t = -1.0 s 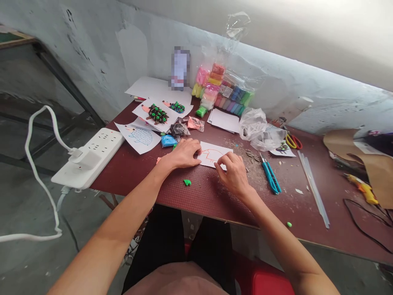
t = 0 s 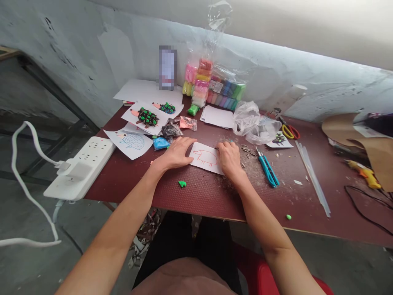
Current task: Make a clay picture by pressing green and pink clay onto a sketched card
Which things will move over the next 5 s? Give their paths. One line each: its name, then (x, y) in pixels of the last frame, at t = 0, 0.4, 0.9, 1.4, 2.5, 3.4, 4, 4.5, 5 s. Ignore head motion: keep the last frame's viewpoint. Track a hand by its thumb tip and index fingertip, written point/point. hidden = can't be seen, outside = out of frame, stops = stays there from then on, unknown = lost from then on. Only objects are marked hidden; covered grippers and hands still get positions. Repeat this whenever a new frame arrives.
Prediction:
white card with orange sketch: (206, 157) (206, 158) (206, 154) (204, 153) (200, 151) stops
large green clay lump: hidden hidden hidden hidden hidden (177, 155) (174, 155) (199, 133) (198, 132)
clear wrapper of green clay: hidden hidden hidden hidden hidden (176, 159) (174, 160) (198, 136) (197, 134)
small irregular green clay scrap: (182, 184) (182, 184) (182, 184) (182, 184) (182, 184) (190, 164) (168, 176) stops
left hand: (190, 158)/(197, 142) (190, 160)/(198, 143) (190, 158)/(196, 129) (188, 154)/(195, 128) (186, 138)/(194, 133) (190, 120)/(191, 122) (178, 120)/(182, 120) (201, 135)/(197, 138) (199, 130)/(194, 137)
right hand: (219, 149)/(216, 151) (218, 150)/(217, 150) (219, 146)/(216, 148) (220, 147)/(214, 141) (220, 147)/(213, 141) (188, 165)/(188, 165) (176, 153)/(178, 150) (200, 129)/(203, 136) (203, 128)/(203, 134)

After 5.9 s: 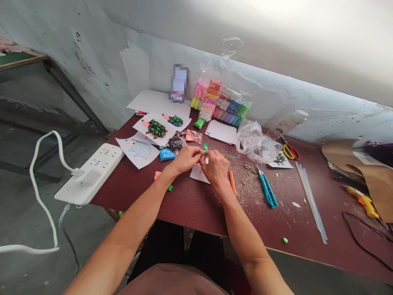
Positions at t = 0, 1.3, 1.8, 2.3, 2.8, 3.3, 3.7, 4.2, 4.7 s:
large green clay lump: (206, 148) (203, 146) (204, 149) (204, 150) (199, 147) (200, 153) (200, 152) (198, 154) (201, 145)
clear wrapper of green clay: (206, 156) (203, 151) (204, 152) (206, 152) (203, 148) (203, 149) (203, 150) (200, 151) (202, 147)
left hand: (200, 155)/(204, 157) (203, 151)/(203, 153) (204, 148)/(201, 153) (205, 149)/(205, 147) (200, 146)/(201, 141) (205, 148)/(202, 148) (200, 146)/(197, 148) (199, 149)/(199, 146) (206, 149)/(200, 149)
right hand: (204, 156)/(204, 157) (209, 152)/(208, 153) (209, 151)/(207, 151) (208, 150)/(208, 151) (206, 150)/(206, 147) (203, 150)/(205, 151) (207, 151)/(204, 150) (197, 155)/(201, 152) (202, 151)/(203, 148)

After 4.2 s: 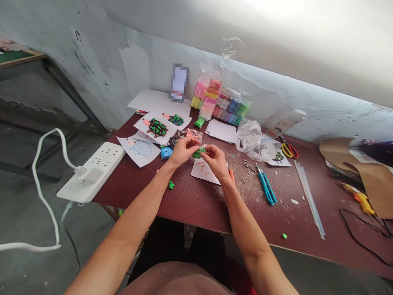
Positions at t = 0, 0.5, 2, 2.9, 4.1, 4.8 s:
large green clay lump: (198, 152) (202, 144) (202, 148) (204, 150) (209, 151) (209, 150)
left hand: (200, 148)/(200, 145) (206, 147)/(200, 148) (205, 142)/(200, 145) (205, 143)/(200, 145) (203, 145)/(195, 139) (203, 145)/(201, 139)
right hand: (198, 153)/(202, 151) (202, 149)/(204, 146) stops

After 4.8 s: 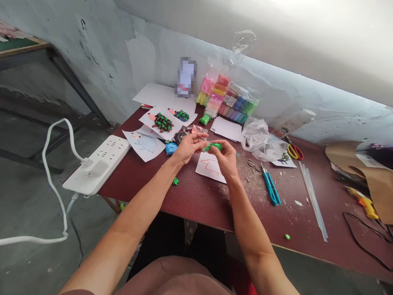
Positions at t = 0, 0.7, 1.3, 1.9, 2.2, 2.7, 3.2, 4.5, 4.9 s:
large green clay lump: (215, 147) (210, 145) (208, 152) (207, 149) (207, 151) (209, 147) (214, 148) (228, 155) (226, 154)
clear wrapper of green clay: (208, 147) (205, 143) (207, 148) (206, 148) (205, 150) (205, 148) (205, 148) (199, 142) hidden
left hand: (209, 143)/(207, 136) (207, 139)/(199, 136) (211, 139)/(208, 138) (212, 145)/(208, 140) (210, 144)/(206, 142) (210, 140)/(203, 137) (209, 141)/(204, 136) (202, 143)/(202, 142) (193, 150)/(195, 151)
right hand: (210, 145)/(212, 144) (208, 147)/(212, 144) (208, 145)/(210, 149) (211, 143)/(209, 149) (205, 148)/(209, 151) (213, 146)/(213, 147) (205, 147)/(210, 153) (224, 141)/(224, 148) (223, 137)/(219, 144)

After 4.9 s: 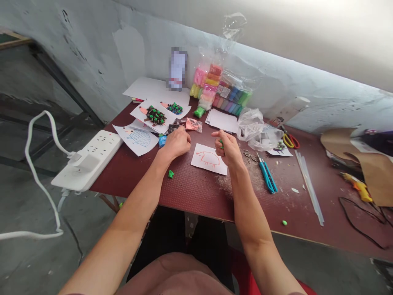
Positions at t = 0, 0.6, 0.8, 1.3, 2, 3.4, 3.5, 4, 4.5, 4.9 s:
large green clay lump: (222, 144) (209, 137) (206, 134) (207, 136) (208, 139) (205, 134) (201, 132) (193, 129) (187, 127) (205, 144)
pink clay in clear packet: (194, 125) (194, 125) (194, 125) (194, 125) (194, 125) (194, 125) (194, 125) (194, 125) (196, 125) (204, 120)
left hand: (188, 143)/(191, 144) (211, 145)/(214, 134) (209, 137)/(209, 134) (211, 132)/(208, 137) (212, 140)/(206, 136) (211, 138)/(211, 131) (211, 135)/(210, 136) (197, 128)/(199, 124) (195, 124)/(192, 123) (207, 142)/(209, 140)
right hand: (217, 127)/(214, 135) (206, 138)/(211, 132) (208, 135)/(208, 133) (204, 137)/(207, 136) (208, 135)/(209, 139) (204, 136)/(208, 141) (204, 135)/(207, 140) (211, 134)/(210, 137) (200, 126)/(203, 125) (212, 124)/(217, 127)

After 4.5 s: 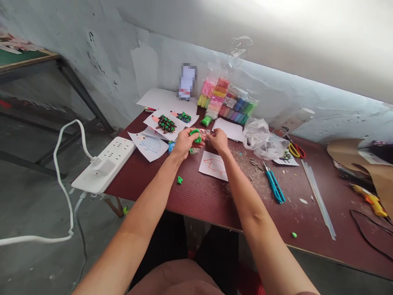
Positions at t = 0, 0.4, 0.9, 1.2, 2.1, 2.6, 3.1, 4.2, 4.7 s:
large green clay lump: (196, 136) (212, 153) (217, 158) (219, 157) (219, 167) stops
pink clay in clear packet: (203, 134) (214, 131) (213, 143) (216, 143) (216, 144) (213, 143) (213, 146) (213, 141) (218, 146)
left hand: (203, 133)/(200, 132) (214, 151)/(216, 148) (218, 155)/(216, 152) (216, 157)/(217, 154) (215, 161)/(220, 158) (216, 139)/(209, 135) (212, 134)/(212, 139) (212, 141)/(208, 135) (221, 145)/(213, 148)
right hand: (206, 134)/(208, 133) (219, 133)/(223, 136) (214, 142)/(221, 147) (218, 143)/(223, 148) (218, 145)/(223, 150) (218, 146)/(221, 148) (218, 145)/(216, 146) (217, 145)/(217, 143) (215, 144)/(218, 143)

